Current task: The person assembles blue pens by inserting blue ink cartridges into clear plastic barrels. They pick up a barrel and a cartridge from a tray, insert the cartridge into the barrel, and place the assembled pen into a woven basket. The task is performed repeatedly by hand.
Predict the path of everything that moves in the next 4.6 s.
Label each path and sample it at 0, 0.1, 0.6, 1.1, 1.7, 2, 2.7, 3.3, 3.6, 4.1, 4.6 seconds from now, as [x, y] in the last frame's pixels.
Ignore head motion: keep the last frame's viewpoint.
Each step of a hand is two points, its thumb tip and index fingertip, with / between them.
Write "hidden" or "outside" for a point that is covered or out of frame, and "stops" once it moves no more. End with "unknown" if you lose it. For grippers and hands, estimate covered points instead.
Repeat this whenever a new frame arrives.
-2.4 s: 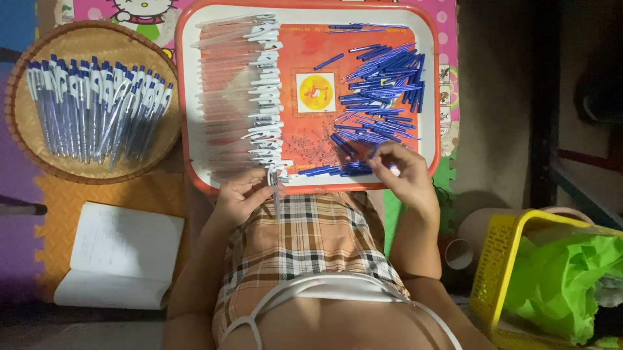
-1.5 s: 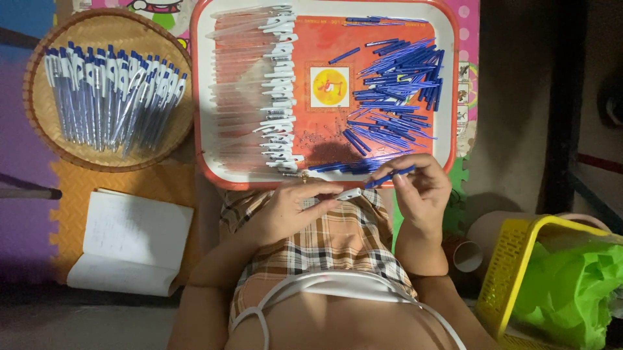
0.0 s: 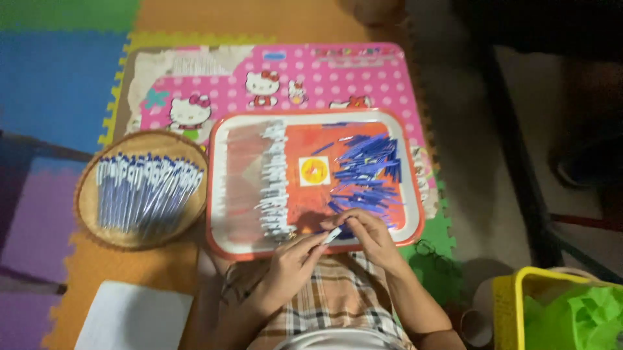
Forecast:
clear pen barrel with white clip: [326, 241] [326, 239] [331, 240] [346, 233] [341, 237] [344, 238] [338, 235] [336, 219] [343, 227] [346, 225] [349, 228]
left hand: [324, 247]/[327, 234] [321, 246]/[326, 233] [328, 251]/[330, 231] [339, 256]/[347, 231] [340, 263]/[344, 236] [342, 263]/[347, 236] [331, 256]/[330, 233] [331, 238]/[334, 218] [336, 239]/[339, 224] stops
right hand: [349, 220]/[336, 223] [345, 218]/[334, 224] [344, 220]/[331, 223] [363, 201]/[342, 200] [354, 224]/[344, 206] [368, 222]/[352, 209] [328, 247]/[336, 195] [326, 223]/[321, 221] [362, 208]/[334, 234] [360, 209]/[346, 232] [361, 215]/[351, 231]

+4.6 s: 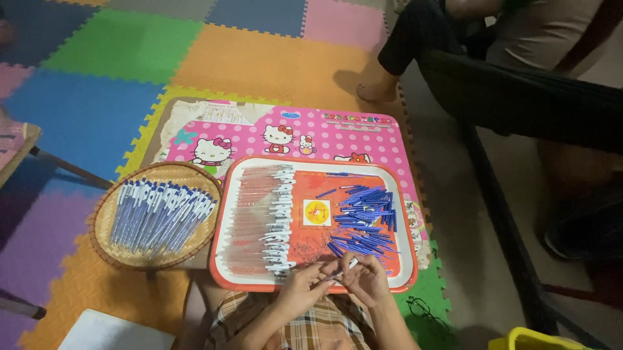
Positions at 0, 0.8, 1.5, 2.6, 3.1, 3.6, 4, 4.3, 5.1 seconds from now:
clear pen barrel with white clip: [345, 270] [341, 273] [329, 267] [331, 276] [333, 278] [135, 220] hidden hidden hidden
left hand: [331, 283]/[335, 265] [332, 286]/[335, 266] [324, 287]/[325, 274] [319, 279]/[322, 275] [321, 290]/[317, 277] [146, 222]/[138, 212] [149, 224]/[144, 216] [217, 234]/[216, 229] [318, 255]/[316, 254]
right hand: [357, 258]/[347, 273] [359, 258]/[339, 276] [358, 258]/[348, 241] [352, 266]/[323, 278] [329, 283]/[330, 267] [376, 255]/[384, 232] [378, 256]/[386, 235] [377, 257]/[383, 238] [342, 266]/[344, 257]

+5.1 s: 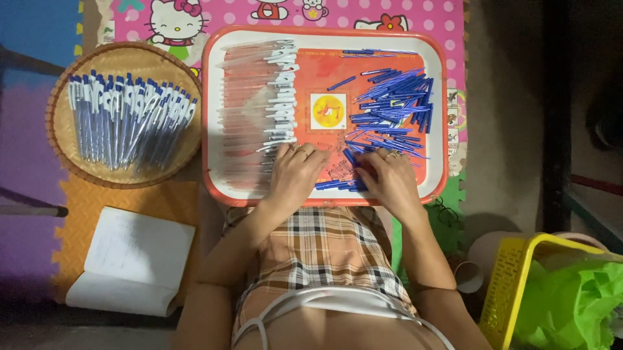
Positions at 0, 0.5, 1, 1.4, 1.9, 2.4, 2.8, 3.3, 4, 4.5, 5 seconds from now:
thin blue ink cartridge: hidden hidden [381, 186] [397, 187] [379, 194] [356, 181] [373, 172] [373, 166] [390, 143] [342, 171] hidden
clear pen barrel with white clip: hidden hidden hidden hidden hidden hidden hidden hidden [317, 150] [321, 194] [301, 200]
left hand: [326, 161]/[325, 160] [330, 176]/[333, 171] [342, 184]/[345, 176] [344, 202]/[340, 178] [341, 201]/[348, 192] [349, 194]/[357, 189] [301, 117]/[314, 108] [272, 103]/[277, 95] [317, 150]/[333, 139] [318, 199]/[323, 178] [300, 202]/[304, 185]
right hand: [356, 171]/[358, 161] [379, 168]/[376, 155] [373, 193]/[373, 183] [416, 186]/[413, 185] [383, 194]/[383, 192] [356, 180]/[350, 178] [381, 171]/[376, 164] [382, 165]/[375, 154] [410, 147]/[408, 138] [333, 180]/[338, 156] [314, 197]/[303, 178]

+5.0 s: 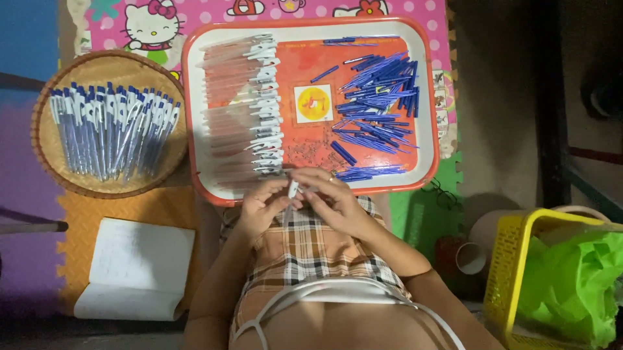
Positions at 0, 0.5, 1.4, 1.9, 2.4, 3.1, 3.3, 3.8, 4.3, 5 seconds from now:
clear pen barrel with white clip: [291, 197] [282, 198] [298, 201] [314, 198] [313, 196] [322, 199] [323, 193] [324, 194] [329, 194] [335, 185]
blue plastic pen insert: hidden hidden [358, 180] [345, 187] [364, 170] [350, 173] [344, 171] [345, 170] [347, 162] hidden
left hand: [291, 199]/[295, 181] [272, 188]/[281, 176] [296, 189]/[306, 175] [315, 191]/[322, 178] [313, 192]/[321, 178] [331, 205]/[331, 183] [329, 203]/[330, 183] [329, 207]/[325, 179] [326, 220]/[346, 198] [327, 204]/[329, 178]
right hand: [303, 193]/[290, 175] [393, 150]/[391, 142] [361, 190]/[360, 179] [354, 187]/[358, 177] [384, 161]/[381, 154] [346, 171]/[353, 164] [336, 170]/[337, 165] [337, 172]/[333, 171] [348, 169]/[340, 147] [323, 197]/[327, 159]

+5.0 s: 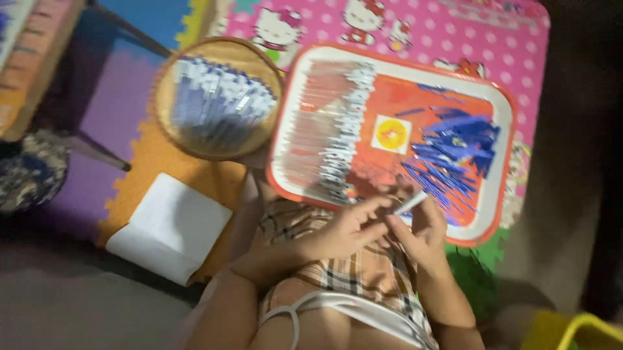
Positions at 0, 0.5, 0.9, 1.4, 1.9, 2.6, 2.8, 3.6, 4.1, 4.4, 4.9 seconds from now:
clear pen barrel with white clip: [401, 210] [392, 207] [396, 223] [402, 216] [400, 229] [318, 178] [194, 102] [187, 79] hidden hidden hidden
left hand: [387, 225]/[396, 202] [382, 222]/[399, 211] [386, 228]/[401, 204] [389, 232]/[395, 233] [386, 233]/[395, 229] [318, 180]/[334, 164] [203, 94]/[213, 109] [206, 86]/[198, 71] [333, 201]/[343, 189] [323, 182]/[330, 170] [295, 168]/[300, 159]
right hand: [386, 217]/[403, 184] [387, 216]/[383, 194] [421, 218]/[393, 230] [392, 219]/[393, 214] [425, 225]/[397, 238] [421, 210]/[436, 180] [463, 202]/[480, 184] [454, 196]/[464, 181] [455, 200]/[460, 188] stops

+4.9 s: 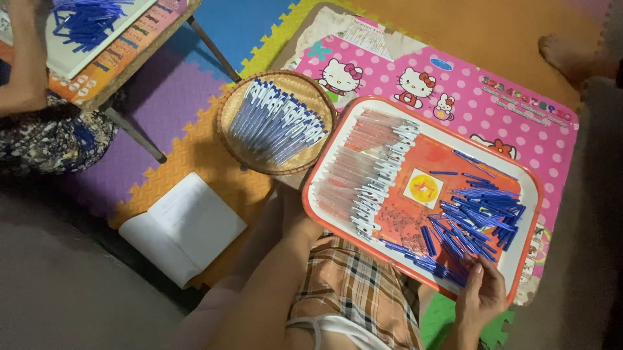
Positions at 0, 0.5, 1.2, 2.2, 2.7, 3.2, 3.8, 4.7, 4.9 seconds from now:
left hand: [325, 204]/[330, 196] [336, 208]/[338, 202] [338, 217]/[331, 203] [328, 265]/[343, 260] [411, 222]/[423, 219] [411, 217]/[416, 217] [398, 257]/[403, 256] [395, 256]/[401, 249] [400, 255]/[404, 250]
right hand: [477, 268]/[479, 258] [478, 269]/[481, 258] [395, 226]/[398, 216] [415, 233]/[410, 225] [441, 247]/[443, 242] [455, 257]/[460, 255] [462, 251]/[470, 251] [477, 258]/[476, 254] [469, 265]/[467, 259]

